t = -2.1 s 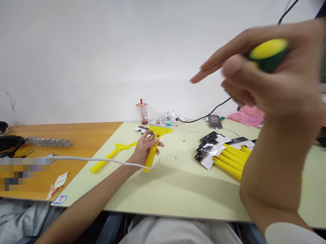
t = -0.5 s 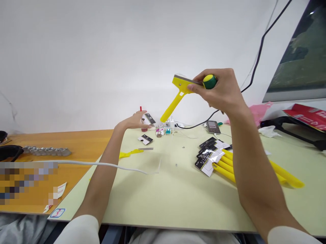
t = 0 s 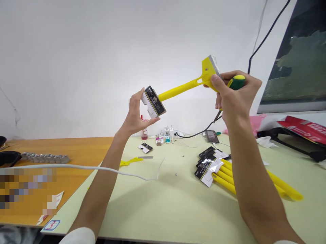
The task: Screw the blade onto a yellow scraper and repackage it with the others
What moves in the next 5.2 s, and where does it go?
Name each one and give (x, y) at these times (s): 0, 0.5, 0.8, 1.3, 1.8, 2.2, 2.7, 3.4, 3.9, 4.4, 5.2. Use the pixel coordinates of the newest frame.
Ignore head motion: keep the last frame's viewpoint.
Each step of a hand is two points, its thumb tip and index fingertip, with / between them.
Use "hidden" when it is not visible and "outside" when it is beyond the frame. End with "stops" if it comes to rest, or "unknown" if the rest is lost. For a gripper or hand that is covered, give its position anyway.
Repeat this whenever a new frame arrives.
green and yellow screwdriver: (233, 87) (218, 93) (215, 94) (200, 101) (190, 106) (187, 109) (189, 107) (196, 102) (186, 111) stops
yellow scraper: (188, 85) (178, 94) (176, 97) (169, 101) (156, 114) (157, 118) (154, 126) (151, 134) (155, 129) (157, 129) (153, 129)
black and white cardboard sleeve: (153, 102) (160, 105) (158, 104) (164, 105) (168, 106) (168, 109) (169, 112) (164, 108) (164, 113) (162, 116) (162, 108)
left hand: (159, 122)/(145, 88) (165, 127)/(154, 89) (164, 127)/(152, 88) (170, 126)/(159, 89) (174, 126)/(165, 90) (176, 131)/(169, 92) (165, 117)/(168, 95) (173, 114)/(171, 113) (170, 122)/(165, 125) (169, 127)/(169, 119) (161, 108)/(157, 117)
right hand: (210, 76)/(216, 84) (196, 85)/(204, 92) (195, 89)/(204, 94) (180, 97)/(187, 102) (172, 105)/(174, 110) (167, 109)/(172, 113) (171, 105)/(177, 111) (174, 101)/(178, 104) (169, 122)/(171, 115) (169, 116)/(174, 118) (167, 119)/(168, 113)

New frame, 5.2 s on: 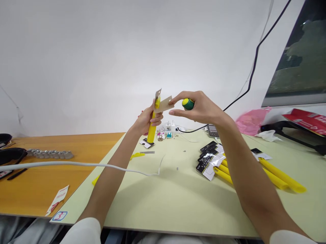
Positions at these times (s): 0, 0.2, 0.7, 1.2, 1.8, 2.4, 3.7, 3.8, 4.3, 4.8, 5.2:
green and yellow screwdriver: (188, 104) (187, 107) (190, 107) (200, 102) (199, 105) (200, 126) (136, 143) (128, 148) (128, 140) (169, 99) (178, 94)
yellow scraper: (154, 123) (154, 123) (161, 134) (175, 130) (177, 134) (203, 167) (208, 177) stops
black and white cardboard sleeve: (162, 102) (157, 103) (170, 117) (182, 114) (181, 119) (191, 144) (194, 171) stops
yellow scraper: (96, 181) (96, 181) (96, 181) (96, 181) (96, 181) (96, 181) (96, 181) (96, 181) (111, 157) (146, 115) (154, 113)
left hand: (162, 102)/(158, 111) (162, 111)/(155, 115) (174, 124)/(169, 133) (164, 101)/(175, 121) (185, 120)/(179, 122) (163, 113)/(163, 116) (122, 108)/(120, 110) (118, 106)/(117, 109) (128, 109)/(127, 111) (153, 122)/(152, 107) (161, 113)/(159, 112)
right hand: (168, 113)/(169, 107) (167, 116)/(167, 111) (173, 117)/(176, 115) (181, 113)/(189, 111) (183, 116)/(190, 114) (194, 139)/(192, 136) (133, 156)/(138, 148) (124, 162)/(132, 151) (120, 154)/(128, 147) (152, 106)/(161, 104) (159, 93)/(165, 99)

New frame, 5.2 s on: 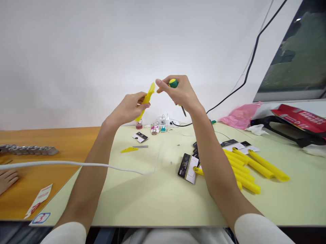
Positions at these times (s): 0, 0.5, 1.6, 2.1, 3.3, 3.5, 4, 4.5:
green and yellow screwdriver: (174, 85) (181, 89) (179, 94) (178, 96) (175, 104) (176, 104) (173, 104) (172, 99)
yellow scraper: (146, 102) (158, 115) (165, 122) (168, 122) (170, 130) (171, 131) (167, 132) (163, 131)
metal scraper blade: (141, 146) (141, 146) (141, 146) (142, 152) (142, 150) (143, 147) (145, 109) (153, 109)
left hand: (156, 105)/(153, 104) (160, 123)/(163, 118) (136, 151)/(137, 146) (141, 155)/(141, 149) (143, 154)/(142, 149) (144, 150)/(144, 146) (150, 109)/(147, 112) (158, 108)/(155, 112)
right hand: (153, 82)/(160, 89) (161, 98)/(166, 99) (161, 106)/(168, 105) (162, 107)/(167, 107) (167, 115)/(169, 115) (168, 115)/(169, 115) (164, 116)/(166, 114) (160, 111)/(163, 106)

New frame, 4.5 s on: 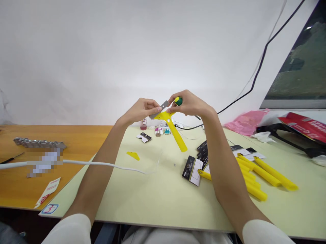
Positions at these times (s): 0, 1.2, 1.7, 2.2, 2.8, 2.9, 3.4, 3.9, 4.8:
green and yellow screwdriver: (179, 102) (178, 101) (179, 100) (182, 97) (177, 106) (178, 106) (186, 99) (188, 99) (190, 97)
yellow scraper: (174, 130) (168, 122) (169, 122) (169, 121) (163, 134) (166, 135) (171, 128) (173, 126) (175, 125)
metal scraper blade: (160, 110) (161, 96) (165, 95) (162, 95) (158, 111) (161, 111) (174, 102) (180, 101) (185, 99)
yellow plastic clamp plate: (133, 155) (133, 155) (133, 155) (133, 155) (133, 155) (133, 155) (133, 155) (142, 154) (160, 87)
left hand: (166, 109)/(161, 113) (164, 101)/(160, 103) (165, 99)/(163, 102) (161, 100)/(158, 104) (160, 113)/(156, 114) (158, 116)/(155, 116) (132, 158)/(131, 154) (136, 157)/(137, 151) (159, 94)/(153, 89)
right hand: (166, 112)/(169, 108) (160, 112)/(167, 110) (160, 105)/(166, 109) (161, 98)/(168, 107) (161, 115)/(167, 118) (163, 115)/(168, 118) (173, 107)/(177, 111) (174, 107)/(177, 111) (179, 105)/(180, 109)

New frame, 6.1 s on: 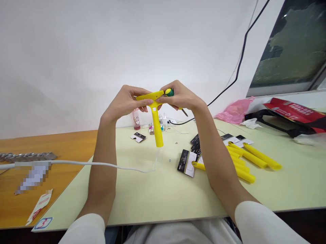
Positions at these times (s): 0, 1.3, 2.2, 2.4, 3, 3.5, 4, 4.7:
green and yellow screwdriver: (170, 94) (166, 123) (166, 123) (163, 114) (162, 111) (162, 106) (165, 102) (167, 100)
yellow scraper: (156, 121) (160, 113) (161, 114) (159, 113) (156, 113) (156, 110) (157, 108) (159, 106)
yellow plastic clamp plate: (150, 96) (148, 104) (150, 103) (150, 100) (151, 94) (150, 88) (148, 83) (151, 82)
left hand: (157, 103)/(156, 98) (152, 103)/(148, 107) (152, 99)/(147, 105) (151, 97)/(146, 103) (149, 92)/(145, 97) (148, 81)/(147, 88) (148, 80)/(146, 78) (141, 75)/(141, 82)
right hand: (157, 101)/(160, 104) (150, 104)/(151, 110) (152, 104)/(152, 108) (151, 102)/(151, 105) (145, 97)/(149, 104) (145, 92)/(149, 99) (147, 89)/(149, 98) (150, 87)/(151, 97)

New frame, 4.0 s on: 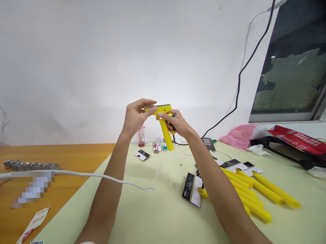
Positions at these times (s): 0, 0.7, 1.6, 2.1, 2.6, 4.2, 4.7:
green and yellow screwdriver: (172, 125) (175, 124) (175, 124) (175, 124) (174, 123) (191, 163) (195, 190)
yellow scraper: (165, 129) (167, 128) (167, 128) (167, 129) (166, 128) (184, 166) (188, 192)
metal scraper blade: (161, 105) (163, 104) (163, 104) (164, 103) (163, 104) (177, 139) (178, 161)
yellow plastic clamp plate: (159, 109) (162, 109) (163, 108) (163, 108) (163, 108) (176, 142) (178, 165)
left hand: (159, 107)/(158, 105) (155, 103)/(154, 108) (156, 105)/(155, 108) (157, 105)/(155, 106) (155, 106)/(154, 105) (174, 186)/(173, 181) (173, 181)/(173, 184)
right hand: (158, 114)/(158, 120) (161, 112)/(161, 120) (160, 114)/(160, 119) (162, 113)/(161, 119) (162, 111)/(160, 119) (174, 144)/(177, 150) (177, 167)/(180, 174)

